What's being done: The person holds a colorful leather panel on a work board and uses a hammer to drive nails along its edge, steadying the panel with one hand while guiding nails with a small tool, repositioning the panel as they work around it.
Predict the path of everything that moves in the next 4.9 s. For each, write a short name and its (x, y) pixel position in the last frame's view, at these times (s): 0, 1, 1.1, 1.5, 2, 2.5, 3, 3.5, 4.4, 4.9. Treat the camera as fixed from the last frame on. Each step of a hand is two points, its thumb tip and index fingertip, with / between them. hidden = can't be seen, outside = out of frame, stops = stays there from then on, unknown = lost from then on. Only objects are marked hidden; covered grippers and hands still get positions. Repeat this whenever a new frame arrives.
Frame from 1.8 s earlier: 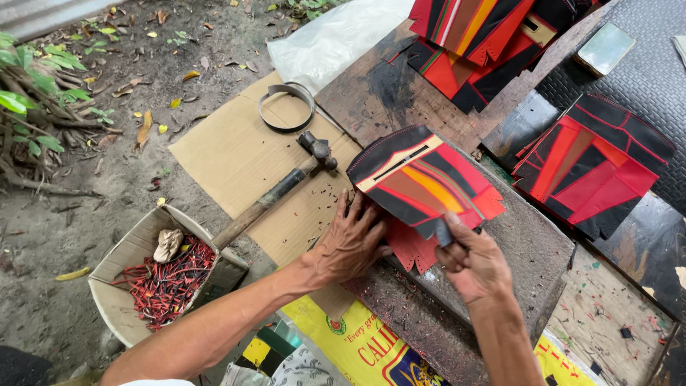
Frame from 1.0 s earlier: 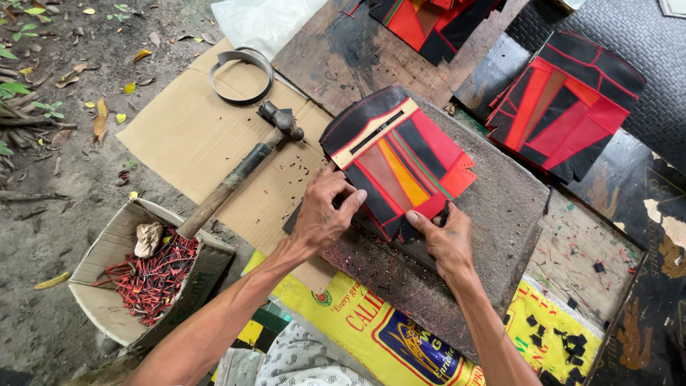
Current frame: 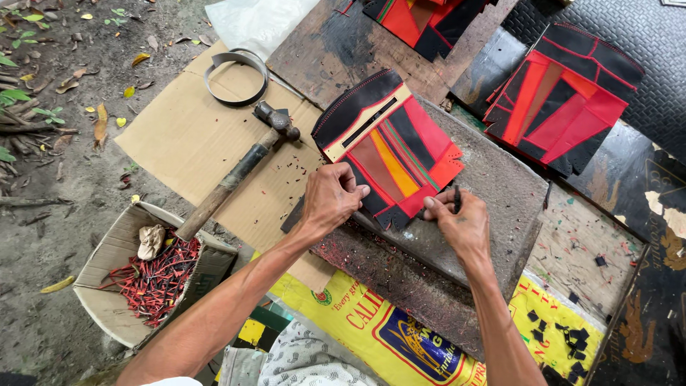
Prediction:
ball-peen hammer: (240, 173) (240, 173) (240, 173) (240, 173) (240, 173) (244, 167) (243, 166) (240, 161) (321, 216) (356, 185)
thin metal punch tool: (456, 199) (427, 199) (423, 199) (415, 204) (411, 204) (408, 206) (408, 204) (405, 206) stops
left hand: (368, 189)/(350, 194) (374, 189)/(355, 193) (374, 188)/(355, 193) (374, 189)/(356, 195) (373, 192)/(354, 196) (268, 167)/(245, 146) (266, 165)/(247, 155) (263, 154)/(245, 151) (340, 220)/(320, 217) (376, 202)/(353, 202)
right hand: (427, 198)/(433, 204) (418, 196)/(415, 196) (416, 196)/(412, 197) (405, 202)/(405, 208) (401, 205)/(403, 209) (397, 205)/(401, 208) (398, 204)/(402, 207) (392, 206)/(396, 211) stops

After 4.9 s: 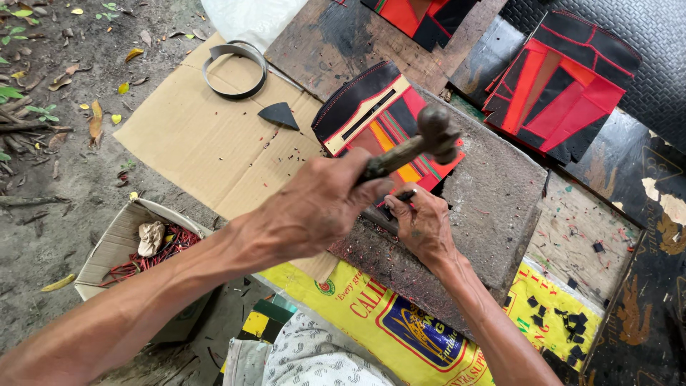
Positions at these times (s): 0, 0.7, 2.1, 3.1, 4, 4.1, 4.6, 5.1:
ball-peen hammer: (359, 174) (380, 174) (325, 197) (322, 193) (350, 185) (364, 172) (377, 155) (228, 187)
left hand: (378, 191)/(355, 192) (392, 195)/(369, 185) (341, 205)/(321, 196) (340, 201)/(316, 197) (382, 198)/(351, 186) (381, 191)/(359, 178) (402, 175)/(383, 165) (255, 178)/(240, 171)
right hand: (388, 199)/(397, 202) (393, 202)/(396, 195) (402, 189)/(403, 193) (390, 193)/(395, 194) (388, 194)/(392, 189) (389, 192)/(395, 194) (391, 193)/(398, 194) (385, 193)/(393, 190)

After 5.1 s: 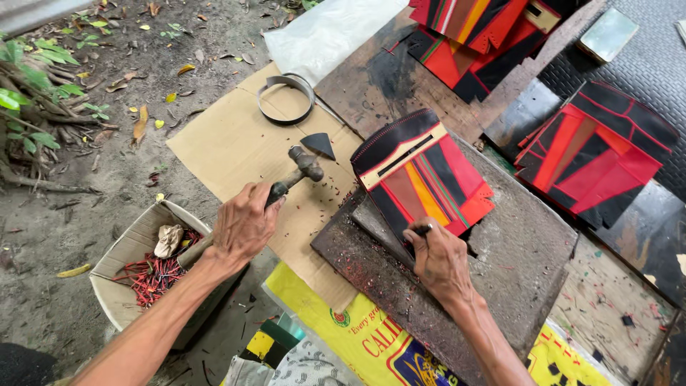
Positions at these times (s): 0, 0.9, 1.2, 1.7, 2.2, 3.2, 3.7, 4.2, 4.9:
ball-peen hammer: (257, 204) (249, 205) (249, 205) (249, 205) (249, 205) (289, 213) (371, 231) (387, 217) (327, 206)
thin metal punch tool: (418, 231) (440, 231) (447, 230) (450, 229) (429, 228) (425, 225) hidden hidden (417, 218)
left hand: (284, 199)/(271, 191) (363, 163)/(357, 151) (374, 172)/(367, 140) (391, 239)/(404, 220) (392, 231)/(400, 210) (317, 214)/(300, 214) (397, 242)/(372, 230) (405, 231)/(378, 222) (350, 210)/(330, 218)
right hand: (408, 232)/(416, 229) (435, 226)/(433, 232) (447, 223)/(443, 231) (453, 221)/(446, 230) (420, 226)/(420, 227) (419, 223)/(419, 222) (411, 224)/(411, 218) (406, 224)/(408, 224) (405, 221)/(413, 221)

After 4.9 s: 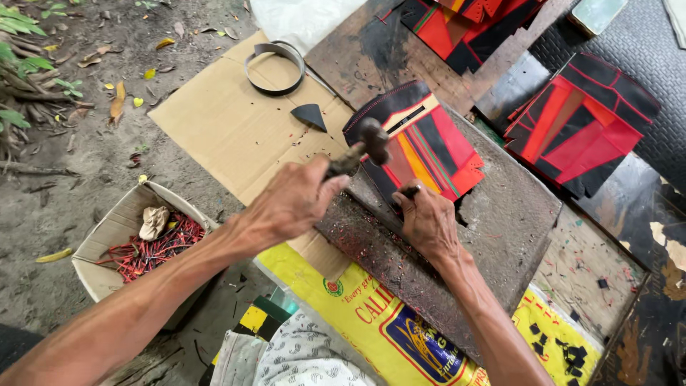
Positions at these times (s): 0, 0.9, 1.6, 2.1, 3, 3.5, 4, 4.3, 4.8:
colorful leather panel with cream slotted strip: (415, 148) (413, 150) (413, 145) (413, 145) (413, 145) (413, 145) (413, 145) (413, 145) (423, 163)
ball-peen hammer: (319, 178) (330, 145) (315, 134) (335, 159) (387, 180) (358, 184) (303, 189) (265, 173) (257, 198)
thin metal punch tool: (408, 192) (424, 193) (412, 190) (409, 189) (404, 190) (401, 191) (405, 189) (424, 199) (439, 214)
left hand: (343, 182)/(322, 190) (366, 143)/(338, 131) (347, 122)/(323, 126) (370, 167)/(340, 171) (403, 198)/(373, 182) (387, 193)/(358, 185) (320, 192)/(301, 193) (305, 169)/(284, 147) (365, 159)/(362, 144)
right hand: (396, 195)/(404, 195) (414, 190)/(415, 197) (406, 189)/(406, 193) (404, 188)/(404, 191) (402, 196)/(395, 193) (391, 194)/(395, 190) (394, 189)/(404, 193) (421, 193)/(414, 201) (442, 210)/(432, 217)

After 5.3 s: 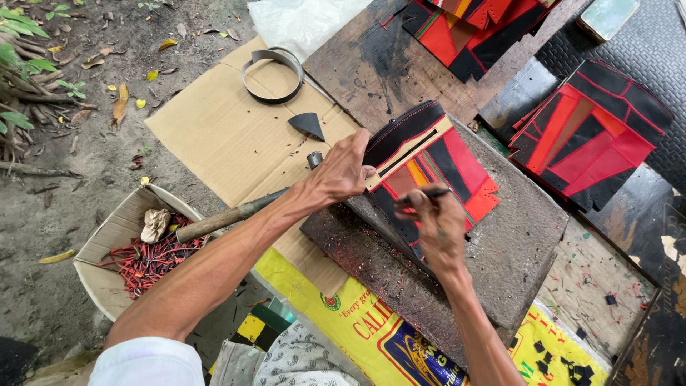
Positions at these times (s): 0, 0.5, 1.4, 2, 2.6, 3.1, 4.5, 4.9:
ball-peen hammer: (255, 206) (260, 209) (385, 163) (349, 187) (338, 182) (358, 194) (344, 206) (339, 198)
thin metal punch tool: (427, 197) (405, 188) hidden hidden (408, 186) hidden (436, 193) (419, 195)
left hand: (371, 167)/(361, 148) (324, 180)/(307, 155) (394, 184)/(375, 177) (364, 195)/(345, 185) (360, 195)/(336, 187) (384, 197)/(361, 186) (358, 212)/(339, 207) (363, 204)/(343, 201)
right hand: (417, 193)/(411, 197) (400, 187)/(396, 190) (392, 186)/(399, 187) (385, 188)/(389, 180) (400, 186)/(400, 182) (389, 191)/(393, 187) (433, 188)/(428, 190) (414, 195)/(410, 197)

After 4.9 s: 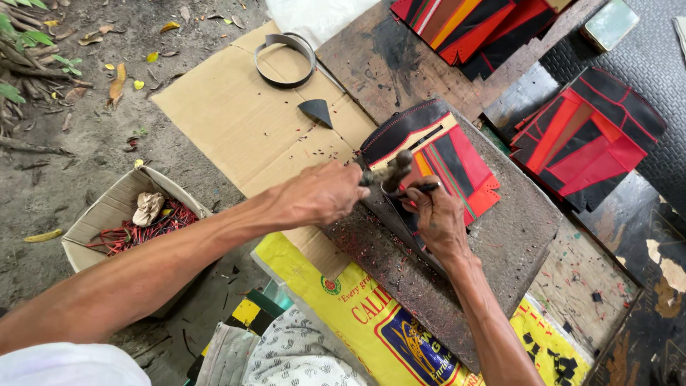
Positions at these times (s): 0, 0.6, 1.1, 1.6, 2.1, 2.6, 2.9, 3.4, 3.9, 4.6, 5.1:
ball-peen hammer: (343, 187) (337, 170) (369, 187) (377, 176) (359, 187) (267, 157) (260, 180) stops
thin metal punch tool: (420, 189) (415, 186) (411, 186) (407, 188) (418, 189) (428, 191) (430, 194) (492, 243) (475, 230) (425, 198) (421, 196)
left hand: (366, 193)/(346, 190) (358, 182)/(332, 175) (398, 196)/(368, 184) (394, 190)/(367, 179) (381, 199)/(358, 191) (301, 159)/(286, 140) (367, 180)/(373, 162) (371, 182)/(377, 159) (370, 176)/(378, 160) (387, 195)/(381, 158) (306, 172)/(285, 145)
right hand: (415, 189)/(410, 190) (411, 186)/(407, 190) (401, 194)/(404, 187) (399, 193)/(398, 189) (392, 193)/(402, 187) (426, 186)/(416, 196) (429, 187)/(420, 195) (499, 234)/(484, 237) (476, 225)/(466, 223) (417, 197)/(414, 203) (408, 194)/(410, 199)

